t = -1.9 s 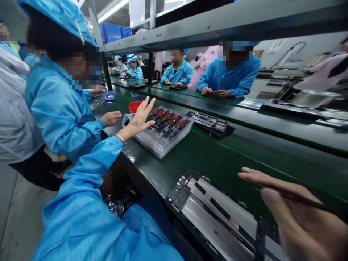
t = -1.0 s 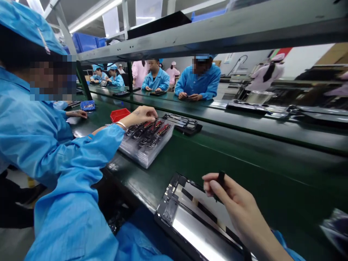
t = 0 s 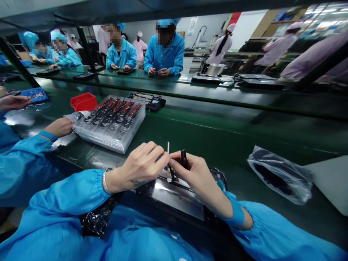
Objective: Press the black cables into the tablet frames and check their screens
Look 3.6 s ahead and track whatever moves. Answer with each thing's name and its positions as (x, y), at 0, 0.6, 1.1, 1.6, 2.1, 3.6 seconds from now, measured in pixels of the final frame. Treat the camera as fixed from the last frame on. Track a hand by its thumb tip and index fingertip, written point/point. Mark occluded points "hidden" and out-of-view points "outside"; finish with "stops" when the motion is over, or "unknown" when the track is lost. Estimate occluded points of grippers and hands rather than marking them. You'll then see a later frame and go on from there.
black tweezers: (184, 159) (176, 174) (173, 172) (180, 167) (177, 171) (204, 157)
thin black flex cable: (169, 159) (161, 176) (159, 176) (165, 172) (169, 196) (174, 171)
left hand: (166, 158)/(162, 160) (87, 191)/(88, 197) (102, 180)/(104, 177) (169, 156)/(166, 166) (149, 154)/(154, 160) (181, 160)/(181, 156)
right hand: (168, 159)/(168, 165) (162, 179)/(164, 184) (157, 180)/(160, 181) (162, 167)/(164, 170) (163, 172)/(165, 174) (181, 157)/(180, 161)

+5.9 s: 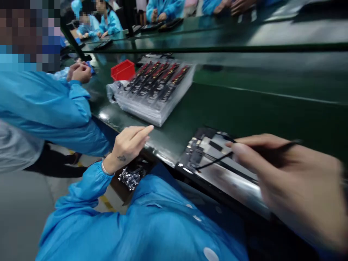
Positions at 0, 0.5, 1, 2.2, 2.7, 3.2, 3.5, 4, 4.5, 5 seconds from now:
black tweezers: (272, 151) (336, 133) (321, 136) (320, 171) (315, 171) (314, 172) (314, 172) (320, 168) (326, 166) (318, 170)
thin black flex cable: (216, 159) (267, 119) (253, 106) (265, 154) (264, 155) (263, 157) (264, 156) (267, 155) stops
left hand: (149, 140)/(153, 131) (254, 126)/(231, 136) (262, 111)/(259, 118) (229, 146)/(242, 146) (232, 148)/(244, 148) (225, 148)/(242, 149) (228, 146)/(239, 149) (241, 149)/(244, 148) (236, 146)/(248, 147) (233, 148)/(251, 148)
right hand: (229, 146)/(229, 151) (281, 120)/(262, 124) (270, 125)/(262, 135) (295, 166)/(293, 173) (299, 166)/(292, 174) (298, 166)/(291, 174) (297, 166)/(291, 174) (297, 163)/(295, 173) (302, 160)/(303, 171) (303, 163)/(299, 172)

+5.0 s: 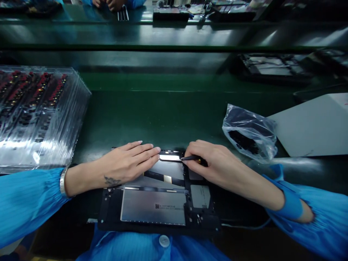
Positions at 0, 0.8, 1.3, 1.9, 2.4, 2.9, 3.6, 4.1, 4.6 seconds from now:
black tweezers: (194, 159) (190, 158) (189, 158) (270, 260) (158, 241) (207, 256) (282, 232) (239, 197) (284, 234)
black tablet frame with silver backing: (160, 191) (160, 191) (160, 191) (160, 191) (156, 186) (154, 219) (211, 241) (167, 198) (188, 213)
thin black flex cable: (170, 160) (169, 160) (171, 160) (179, 162) (165, 157) (163, 164) hidden hidden hidden
left hand: (146, 167)/(158, 158) (148, 166)/(159, 159) (151, 165)/(166, 157) (163, 162)/(174, 155) (159, 147)/(157, 149) (158, 154)/(159, 143) (127, 209)/(118, 205) (134, 157)/(126, 175) (136, 169)/(128, 173)
right hand: (186, 157)/(188, 163) (186, 156)/(189, 164) (186, 156)/(190, 163) (234, 236)/(194, 205) (152, 245)/(146, 228) (177, 243)/(156, 251) (246, 203)/(247, 181) (210, 185)/(202, 159) (245, 211)/(235, 176)

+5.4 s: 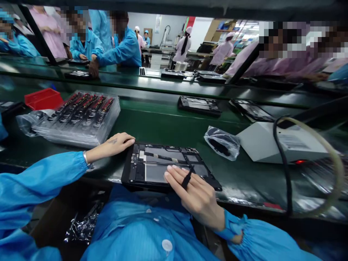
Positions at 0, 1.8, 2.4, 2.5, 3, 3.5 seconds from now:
black tweezers: (187, 179) (263, 148) (244, 151) (242, 151) (236, 151) (292, 163)
black tablet frame with silver backing: (169, 165) (163, 91) stops
right hand: (183, 185)/(165, 174) (245, 145)/(242, 145) (232, 148)/(230, 146) (232, 148)/(229, 146) (228, 150)/(226, 147) (266, 155)/(260, 153)

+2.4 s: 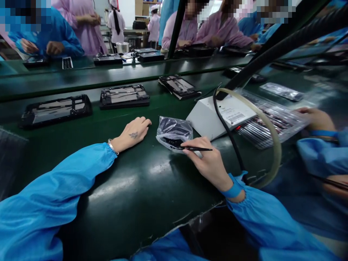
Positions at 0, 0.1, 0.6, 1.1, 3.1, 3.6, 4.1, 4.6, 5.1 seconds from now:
black tweezers: (195, 149) (193, 149) (188, 151) (241, 160) hidden (267, 191) (182, 180) (109, 171) (116, 170)
black tablet frame with silver backing: (179, 86) (179, 86) (179, 86) (179, 86) (163, 87) (130, 62) (108, 227) (104, 240) (104, 240)
left hand: (146, 127)/(149, 126) (147, 128)/(149, 127) (147, 128)/(149, 127) (143, 125)/(146, 125) (156, 88)/(151, 87) (95, 58)/(104, 49) (94, 192)/(110, 177) (84, 218)/(94, 186) (89, 215)/(97, 186)
right hand: (184, 148)/(181, 146) (183, 149)/(180, 147) (181, 151)/(178, 149) (216, 157)/(209, 154) unknown

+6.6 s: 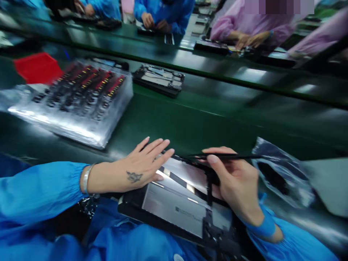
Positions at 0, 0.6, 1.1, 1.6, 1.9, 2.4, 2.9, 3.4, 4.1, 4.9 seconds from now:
black tweezers: (226, 156) (222, 156) (240, 172) (178, 166) (179, 166) (179, 183) (164, 200) (168, 181) (197, 177) (213, 179)
thin black flex cable: hidden hidden (90, 87) (153, 155) (148, 158) (153, 157) (143, 192) (145, 182) (152, 154) (170, 181)
left hand: (159, 172)/(168, 151) (94, 78)/(96, 76) (91, 78)/(92, 73) (153, 205)/(158, 194) (154, 208)/(157, 197) (146, 170)/(140, 173) (84, 204)/(88, 206) (63, 200)/(61, 202) (169, 171)/(159, 179) (172, 175)/(171, 171)
right hand: (200, 150)/(196, 150) (198, 152)/(196, 143) (210, 160)/(192, 161) (155, 167)/(157, 168) (152, 176)/(155, 174) (158, 176)/(151, 176) (151, 197)/(143, 200) (146, 187)/(148, 188) (162, 175)/(158, 169) (175, 173)/(175, 181)

